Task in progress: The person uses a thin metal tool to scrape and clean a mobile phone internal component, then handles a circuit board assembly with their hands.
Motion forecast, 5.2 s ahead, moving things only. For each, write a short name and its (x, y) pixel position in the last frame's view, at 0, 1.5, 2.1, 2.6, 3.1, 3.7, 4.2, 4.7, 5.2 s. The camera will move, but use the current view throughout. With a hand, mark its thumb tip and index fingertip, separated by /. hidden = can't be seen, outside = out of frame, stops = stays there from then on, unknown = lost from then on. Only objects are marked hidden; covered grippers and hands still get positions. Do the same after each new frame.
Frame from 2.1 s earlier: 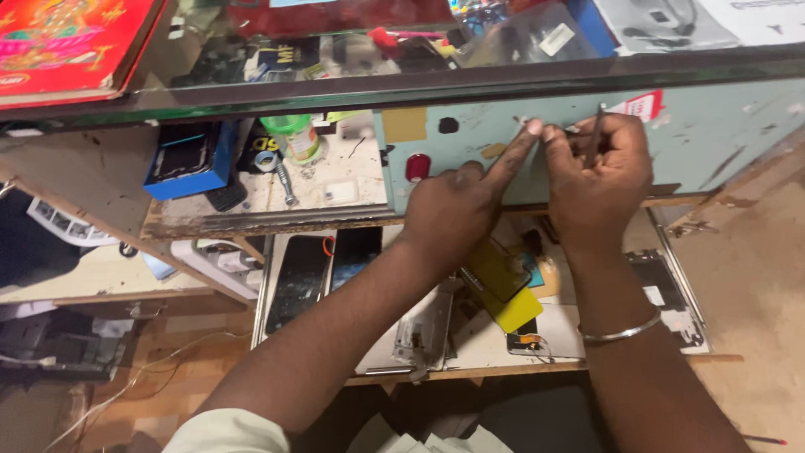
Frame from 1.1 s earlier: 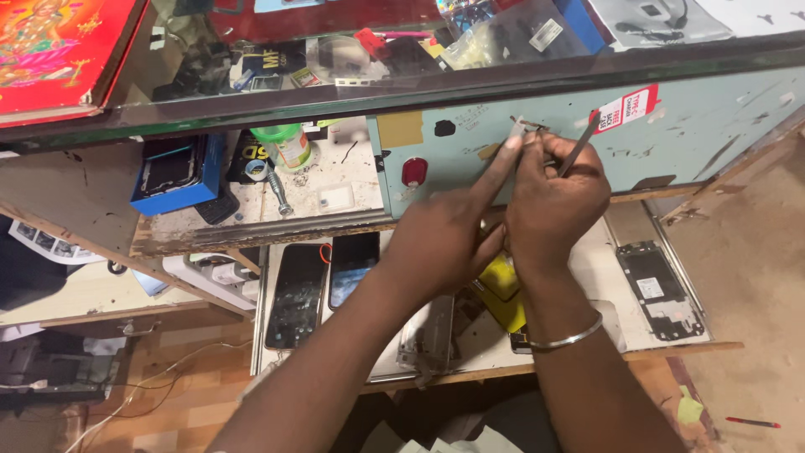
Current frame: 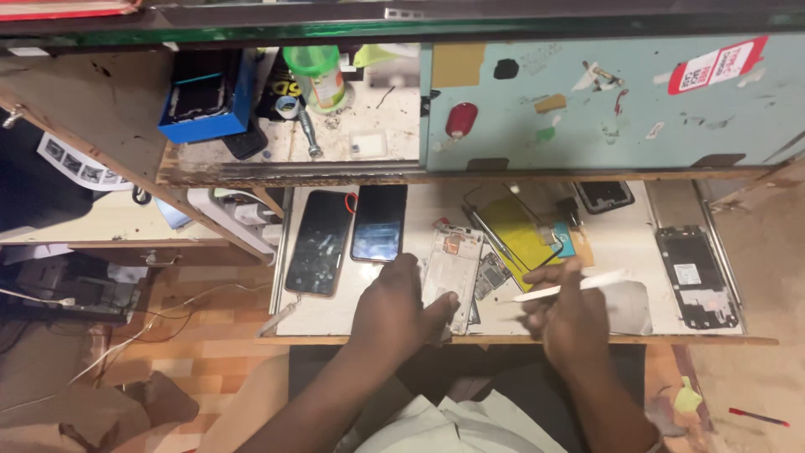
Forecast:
flat metal tweezers: (569, 287) (518, 320) (552, 292) (461, 269) stops
silver precision knife: hidden hidden hidden hidden hidden hidden (459, 324) (510, 288) (488, 309)
phone circuit board: (491, 274) (486, 293) (409, 250) (402, 265) (419, 298) (408, 269) (410, 273) (411, 263) (414, 259)
white phone chassis: (450, 274) (441, 255) (437, 266) stops
left hand: (452, 302)/(413, 276) (470, 311)/(451, 264) (397, 255)/(390, 241) (396, 267)/(390, 253) (413, 293)/(410, 277) (396, 262)/(391, 248) (396, 262)/(394, 247) (398, 260)/(388, 231) (404, 265)/(408, 239)
right hand: (577, 264)/(529, 284) (485, 309)/(513, 281) (525, 287)/(542, 255) (498, 431)/(496, 419) (558, 452)/(557, 447) outside (442, 353)/(440, 344) (470, 301)/(471, 292) (463, 290)/(464, 273)

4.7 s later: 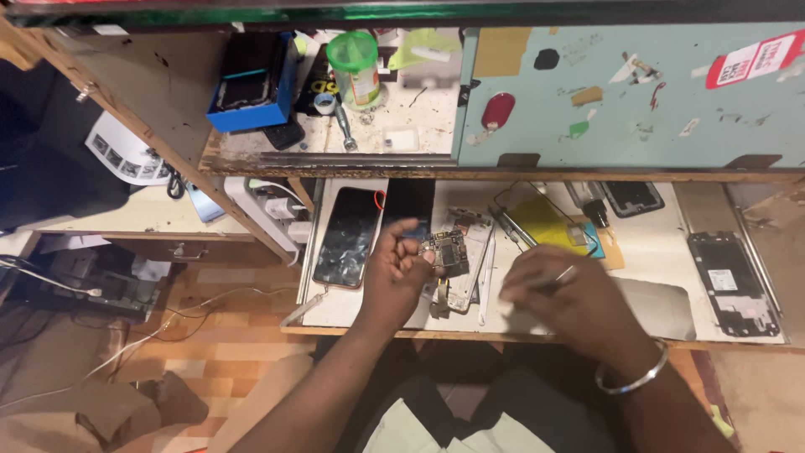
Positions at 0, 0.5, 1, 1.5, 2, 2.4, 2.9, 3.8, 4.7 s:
silver precision knife: (547, 281) (522, 304) (502, 304) (504, 306) (512, 304) (507, 300) (507, 304) (500, 308) (505, 304)
left hand: (430, 254)/(421, 225) (436, 259)/(440, 234) (438, 261)/(444, 238) stops
right hand: (506, 293)/(507, 284) (497, 284)/(498, 268) (481, 287)/(485, 274) stops

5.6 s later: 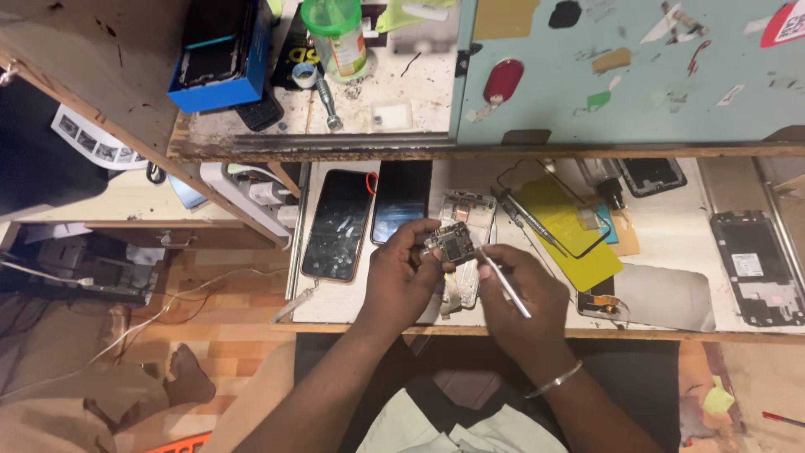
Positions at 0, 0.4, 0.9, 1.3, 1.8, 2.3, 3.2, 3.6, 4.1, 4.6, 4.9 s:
silver precision knife: (504, 281) (501, 278) (510, 272) (509, 272) (505, 284) (493, 287) (502, 291) (486, 290) (490, 291) (513, 273) (526, 289)
phone circuit board: (452, 244) (452, 249) (453, 247) (452, 247) (452, 247) (451, 246) (448, 242) (447, 241) (448, 242) (458, 250) (467, 253)
right hand: (489, 270)/(493, 250) (486, 268)/(489, 252) (496, 263)/(493, 250) (494, 265)/(491, 249) (488, 272)/(488, 258) (473, 276)/(473, 264) (486, 275)/(484, 267) (471, 282)/(474, 267) (471, 280)/(473, 267) (483, 265)/(496, 245) (490, 264)/(505, 246)

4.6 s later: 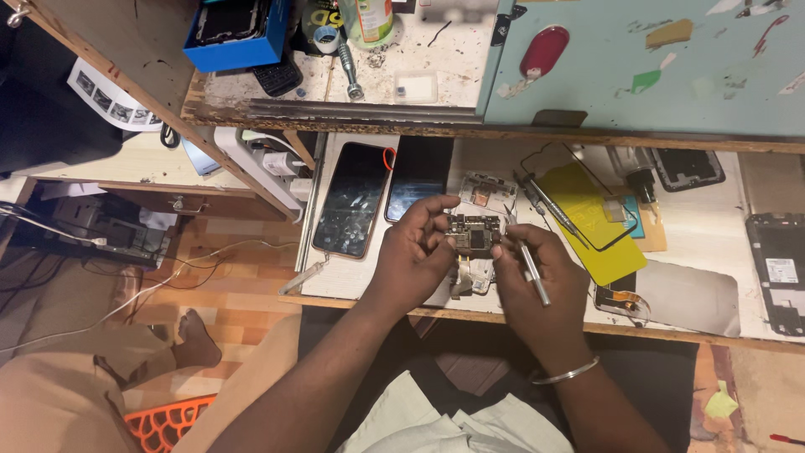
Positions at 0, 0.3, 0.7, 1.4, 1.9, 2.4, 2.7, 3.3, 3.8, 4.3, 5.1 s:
silver precision knife: (530, 262) (543, 279) (510, 298) (497, 279) (506, 283) (514, 267) (536, 275) (540, 279) (532, 288) (529, 291) (527, 297)
phone circuit board: (473, 234) (483, 238) (475, 240) (460, 246) (477, 253) (477, 249) (479, 253) (465, 252) (473, 262) stops
left hand: (453, 245)/(457, 202) (459, 240)/(451, 211) (463, 256)/(461, 233) (440, 220)/(465, 236) (470, 260)/(478, 237) (469, 257)/(470, 221) (463, 245)/(465, 218) (472, 254)/(469, 223) (468, 250)/(476, 232) (466, 247)/(473, 234) (469, 252)/(473, 240)
right hand: (498, 252)/(514, 231) (506, 250)/(523, 233) (481, 271)/(495, 257) (469, 272)/(496, 236) (483, 267)/(510, 238) (490, 258)/(512, 227) (511, 251)/(518, 239) (500, 255)/(513, 241) (495, 264)/(496, 248) (493, 264)/(491, 252) (492, 268)/(491, 255)

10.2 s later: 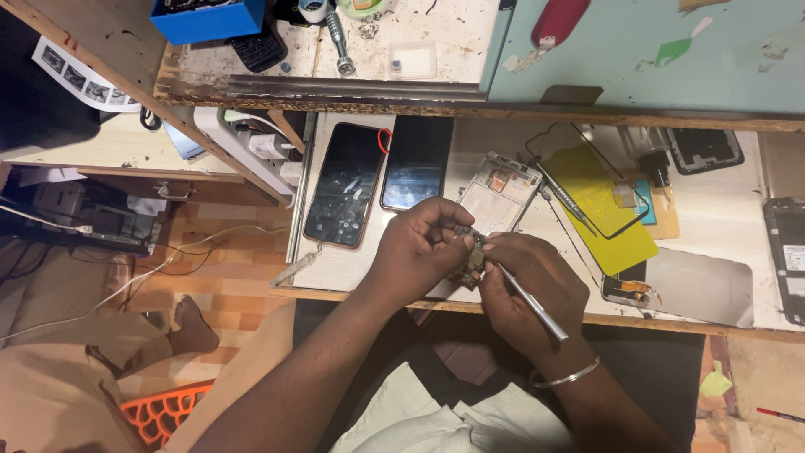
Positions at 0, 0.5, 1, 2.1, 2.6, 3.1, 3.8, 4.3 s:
silver precision knife: (525, 296) (527, 297) (532, 294) (551, 273) (554, 257) (556, 254) (537, 292) (535, 287)

